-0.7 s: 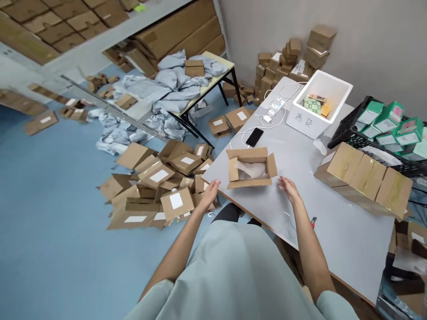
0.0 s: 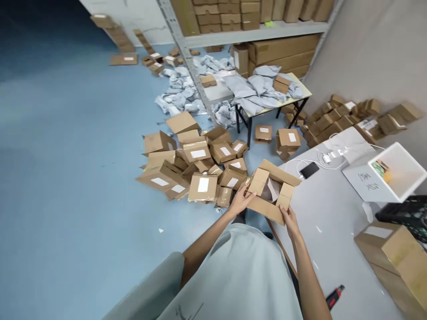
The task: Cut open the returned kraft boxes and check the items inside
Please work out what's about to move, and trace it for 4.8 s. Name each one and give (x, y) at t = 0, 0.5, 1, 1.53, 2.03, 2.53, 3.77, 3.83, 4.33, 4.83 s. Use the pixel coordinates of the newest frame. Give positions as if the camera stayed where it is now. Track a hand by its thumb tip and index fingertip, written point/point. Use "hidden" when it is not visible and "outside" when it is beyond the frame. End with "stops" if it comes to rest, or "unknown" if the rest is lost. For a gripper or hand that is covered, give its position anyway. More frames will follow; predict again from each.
open kraft box with plastic padding: (272, 191) (193, 138) (147, 157) hidden hidden hidden hidden hidden hidden hidden
taped kraft box with white labels: outside outside outside outside outside outside outside outside (326, 237) (314, 233)
left hand: (257, 193)/(253, 184) (166, 149)/(161, 146) (187, 170)/(188, 171) (278, 194)/(273, 192) (329, 246)/(319, 238) (400, 304)/(391, 295) (376, 302)/(371, 295) (368, 293)/(361, 285) (322, 214)/(317, 211) (306, 219)/(301, 208)
right hand: (281, 205)/(280, 201) (210, 149)/(215, 145) (220, 183)/(222, 182) (301, 231)/(298, 227) (352, 308)/(345, 300) outside outside outside (314, 265)/(328, 251) (314, 263)/(322, 241)

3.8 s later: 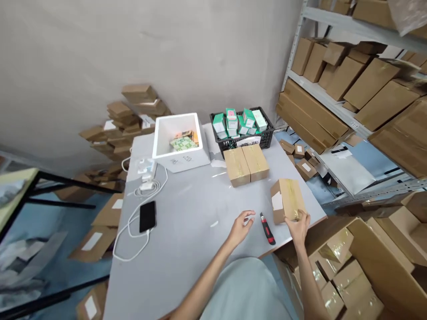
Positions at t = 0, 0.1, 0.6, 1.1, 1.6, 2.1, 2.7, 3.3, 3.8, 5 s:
taped kraft box with white labels: (288, 200) (283, 208) (194, 255) (193, 262) (200, 234) (203, 237) (209, 239) (212, 241) (208, 233) (206, 240)
left hand: (254, 218)/(255, 215) (248, 223)/(248, 220) (169, 251)/(177, 244) (172, 272)/(171, 262) (183, 242)/(183, 237) (191, 257)/(189, 251) (190, 249)/(189, 247) (187, 263)/(196, 256) (188, 256)/(190, 248) (181, 254)/(181, 246)
right hand: (286, 216)/(296, 208) (283, 226)/(295, 217) (216, 282)/(213, 250) (223, 270)/(211, 245) (217, 232)/(222, 225) unknown

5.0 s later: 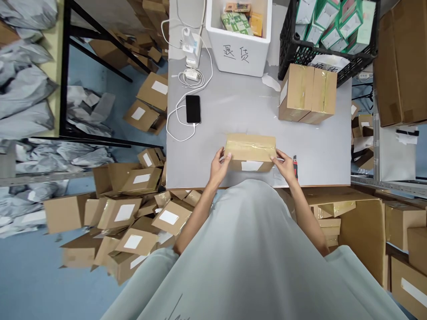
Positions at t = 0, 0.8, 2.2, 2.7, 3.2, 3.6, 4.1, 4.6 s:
taped kraft box with white labels: (250, 152) (250, 149) (249, 153) (250, 147) (259, 145) (267, 144) (253, 147) (269, 143)
right hand: (271, 156)/(273, 150) (270, 157)/(269, 151) (267, 151)/(268, 147) (270, 145)/(267, 141) (283, 144)/(284, 143) (276, 154)/(280, 145) (263, 154)/(263, 144) (291, 150)/(291, 144)

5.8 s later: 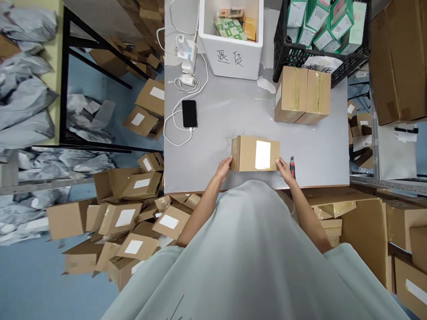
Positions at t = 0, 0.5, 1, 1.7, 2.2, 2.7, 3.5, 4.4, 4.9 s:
taped kraft box with white labels: (256, 154) (267, 153) (269, 153) (264, 152) (274, 149) (254, 161) (248, 163) stops
pair of taped kraft boxes: (303, 94) (303, 94) (303, 94) (303, 94) (303, 94) (303, 94) (303, 94) (318, 103) (321, 93)
left hand: (234, 155)/(238, 159) (253, 160)/(252, 156) (256, 159)/(255, 154) (241, 152)/(242, 151) (253, 139)/(254, 144) (232, 160)/(233, 161) (260, 121)/(250, 114) unknown
right hand: (277, 158)/(273, 155) (274, 161)/(281, 148) (278, 159)/(283, 147) (278, 155)/(278, 142) (296, 153)/(297, 143) (280, 149)/(270, 146) (313, 118)/(315, 122) (332, 112)/(328, 113) (307, 153)/(310, 153)

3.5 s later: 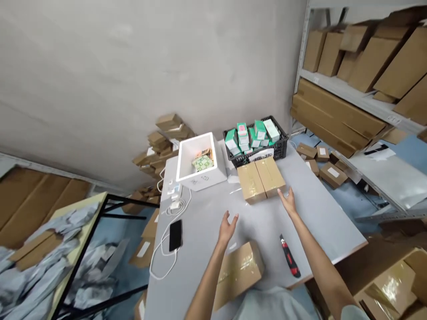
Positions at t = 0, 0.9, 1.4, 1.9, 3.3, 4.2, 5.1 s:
taped kraft box with white labels: (237, 271) (237, 271) (237, 271) (237, 271) (244, 279) (241, 277) (240, 272)
pair of taped kraft boxes: (261, 179) (277, 174) (276, 166) stops
red and black utility knife: (290, 257) (290, 257) (290, 257) (287, 246) outside outside (250, 278)
right hand: (278, 189)/(288, 186) (292, 174)/(294, 174) (295, 222)/(304, 216) (289, 251)/(291, 244) (217, 314)/(229, 301) (210, 306)/(220, 296) (263, 265)/(270, 262)

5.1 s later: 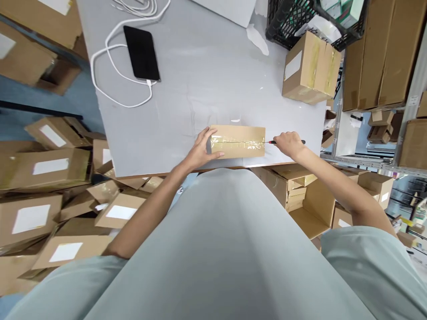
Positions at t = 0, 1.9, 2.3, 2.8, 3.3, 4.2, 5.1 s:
taped kraft box with white labels: (237, 141) (264, 137) (270, 136) (273, 136) stops
red and black utility knife: (279, 142) (294, 132) (298, 135) (275, 143) (270, 142) (270, 151) (284, 163)
left hand: (225, 155)/(216, 130) (252, 132)/(250, 128) (258, 126)/(257, 124) (261, 126)/(259, 124) (260, 127)/(260, 124) (260, 129)/(262, 127) (260, 130)/(260, 127)
right hand: (277, 142)/(278, 143) (290, 133)/(287, 126) (293, 138)/(292, 129) (271, 147)/(270, 135) (269, 146)/(266, 136) (270, 155)/(268, 149) (282, 168)/(278, 159)

